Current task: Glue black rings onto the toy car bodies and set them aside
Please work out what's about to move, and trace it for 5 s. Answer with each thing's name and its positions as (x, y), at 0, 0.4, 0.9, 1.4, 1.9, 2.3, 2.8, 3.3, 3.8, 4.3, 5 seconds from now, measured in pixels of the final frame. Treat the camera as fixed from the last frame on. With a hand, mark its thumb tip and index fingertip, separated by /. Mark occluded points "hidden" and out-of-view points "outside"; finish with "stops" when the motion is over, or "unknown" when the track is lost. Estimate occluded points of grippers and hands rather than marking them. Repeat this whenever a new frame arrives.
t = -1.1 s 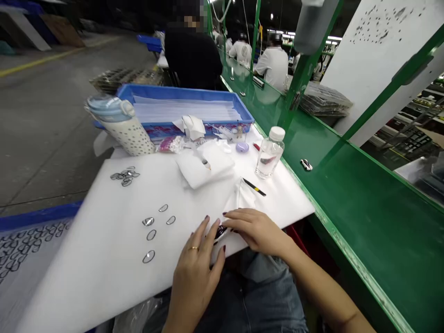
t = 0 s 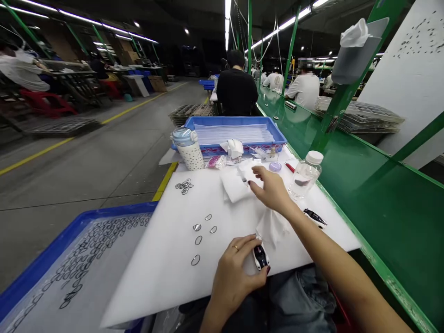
black and white toy car: (260, 255) (260, 256) (260, 252) (260, 251) (260, 251) (260, 250) (259, 256) (253, 243) stops
clear glue syringe: (243, 176) (258, 177) (273, 219) (281, 224) (281, 228) (277, 229) (242, 178) stops
white wiping cloth: (273, 226) (273, 226) (273, 226) (273, 226) (273, 226) (273, 226) (273, 226) (262, 231) (301, 277) (321, 271) (364, 201)
left hand: (258, 266)/(264, 243) (257, 267)/(261, 243) (258, 255)/(260, 241) (259, 252)/(259, 243) (259, 252)/(259, 242) (261, 252)/(259, 241) (259, 264)/(259, 244) (245, 243)/(247, 228) (296, 249)/(289, 267) (285, 214)/(294, 212) (265, 206)/(280, 208)
right hand: (252, 185)/(251, 175) (244, 184)/(239, 187) (285, 209)/(265, 237) (285, 206)/(281, 237) (286, 207)/(280, 239) (278, 215)/(275, 247) (258, 159)/(255, 167) (270, 224)/(269, 229) (315, 252)/(319, 261) (345, 245)/(340, 255) (367, 173)/(364, 171)

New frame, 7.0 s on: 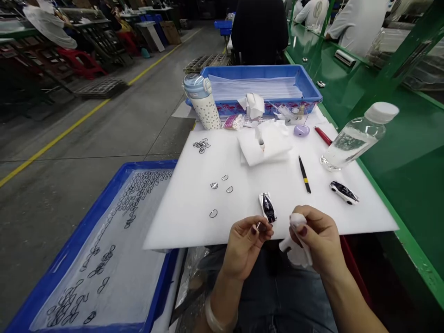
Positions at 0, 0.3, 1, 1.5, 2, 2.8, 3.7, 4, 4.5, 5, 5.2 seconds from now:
white wiping cloth: (296, 242) (293, 228) (338, 256) (337, 250) (282, 221) (275, 222) (280, 207) stops
small black-rimmed oval ring: (259, 225) (258, 226) (215, 186) (208, 185) (276, 217) (262, 217) (268, 209) hidden hidden hidden hidden
left hand: (260, 228)/(264, 223) (261, 230)/(266, 224) (215, 184)/(212, 187) (205, 186)/(206, 184) (278, 215)/(275, 211) (264, 215)/(267, 211) (268, 212)/(265, 203) (265, 213)/(264, 201) (263, 213)/(264, 202) (264, 210)/(269, 198) (265, 211)/(269, 199)
right hand: (297, 224)/(298, 230) (280, 229)/(282, 228) (362, 219)/(358, 237) (348, 221)/(339, 230) (282, 223)/(277, 221) (276, 228)/(267, 221) (278, 208)/(273, 206) (277, 208)/(273, 207) stops

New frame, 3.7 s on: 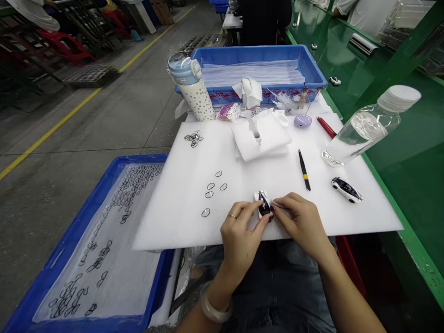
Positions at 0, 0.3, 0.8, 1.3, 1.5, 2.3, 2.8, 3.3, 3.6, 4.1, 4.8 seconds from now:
black and white toy car: (264, 205) (264, 206) (263, 207) (263, 208) (262, 208) (264, 213) (265, 212) (265, 211) (264, 211) (267, 213) outside
white wiping cloth: (277, 204) (278, 205) (277, 204) (279, 206) (280, 205) (285, 207) (286, 209) (285, 208) (285, 208) (296, 169) (296, 169)
left hand: (264, 211)/(261, 201) (262, 212)/(260, 199) (259, 211)/(261, 199) (259, 209)/(265, 196) (261, 210)/(265, 197) (269, 218)/(266, 203) (267, 215)/(266, 205) (265, 216)/(266, 204) (264, 215)/(266, 204) (253, 204)/(258, 197) (259, 213)/(265, 203)
right hand: (275, 206)/(270, 204) (274, 207)/(270, 205) (272, 207)/(271, 206) (273, 209)/(272, 208) (272, 208)/(272, 208) (279, 211)/(276, 210) (280, 210)/(276, 210) (276, 210)/(276, 209) (274, 210)/(276, 210) (271, 215)/(271, 193) (336, 196)/(345, 174)

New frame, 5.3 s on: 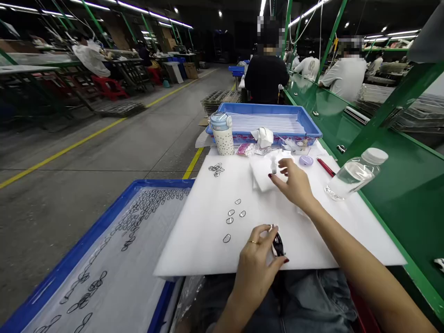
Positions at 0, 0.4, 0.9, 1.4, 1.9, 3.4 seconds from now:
black and white toy car: (277, 243) (281, 245) (282, 238) (282, 239) (281, 238) (278, 232)
clear glue syringe: (274, 166) (298, 178) (318, 217) (314, 218) (316, 222) (277, 169)
left hand: (276, 255)/(277, 227) (279, 255)/(283, 231) (282, 246)/(282, 229) (282, 245)/(281, 230) (281, 244)/(281, 230) (261, 241)/(265, 228)
right hand: (271, 177)/(275, 174) (285, 180)/(279, 178) (352, 197)/(318, 230) (337, 199)/(314, 231) (344, 204)/(314, 235) (301, 183)/(305, 186)

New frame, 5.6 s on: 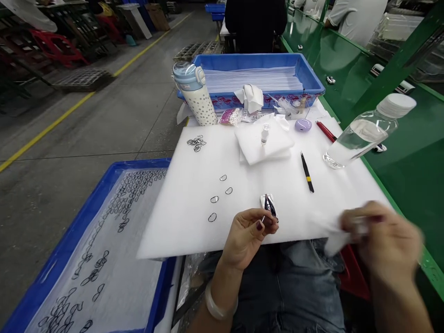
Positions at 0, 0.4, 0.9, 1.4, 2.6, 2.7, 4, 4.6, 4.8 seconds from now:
white wiping cloth: hidden (275, 229) (296, 217) (286, 211) (287, 211) (287, 212) (301, 186) stops
small black-rimmed oval ring: (262, 222) (267, 227) (271, 220) (271, 211) hidden hidden hidden hidden hidden
left hand: (267, 223)/(270, 217) (272, 226)/(270, 219) (269, 222)/(271, 216) (269, 216)/(270, 205) (267, 212)/(270, 198) (267, 212)/(271, 199) (268, 214)/(271, 204) (264, 211)/(272, 204) (262, 209)/(271, 202)

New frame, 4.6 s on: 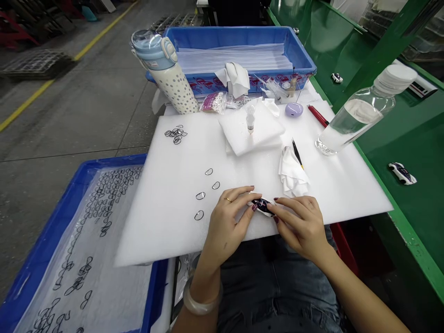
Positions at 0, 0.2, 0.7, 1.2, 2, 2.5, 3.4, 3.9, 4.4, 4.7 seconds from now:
black and white toy car: (263, 206) (261, 205) (396, 178) (442, 218) stops
black and white toy car: (402, 173) (402, 173) (402, 173) (438, 184) (251, 226) (253, 219) (253, 211) (256, 210) (260, 223) (247, 216)
clear glue syringe: (250, 120) (250, 120) (250, 120) (250, 120) (260, 110) (297, 167) (300, 184) (302, 188) (249, 119) (253, 120)
left hand: (254, 204)/(262, 196) (252, 203)/(261, 195) (248, 205)/(250, 196) (251, 208)/(254, 200) (255, 231)/(263, 204) (268, 211)/(265, 196) (267, 209)/(264, 196) (267, 209)/(263, 196) (266, 223)/(263, 200) (262, 215)/(262, 190)
right hand: (279, 214)/(269, 207) (279, 214)/(269, 208) (363, 184)/(379, 163) (422, 190)/(436, 175) (251, 116)/(253, 127) (305, 160)/(279, 186) (324, 168)/(296, 203) (321, 174)/(295, 205) (259, 76)/(255, 112) (290, 134)/(298, 146)

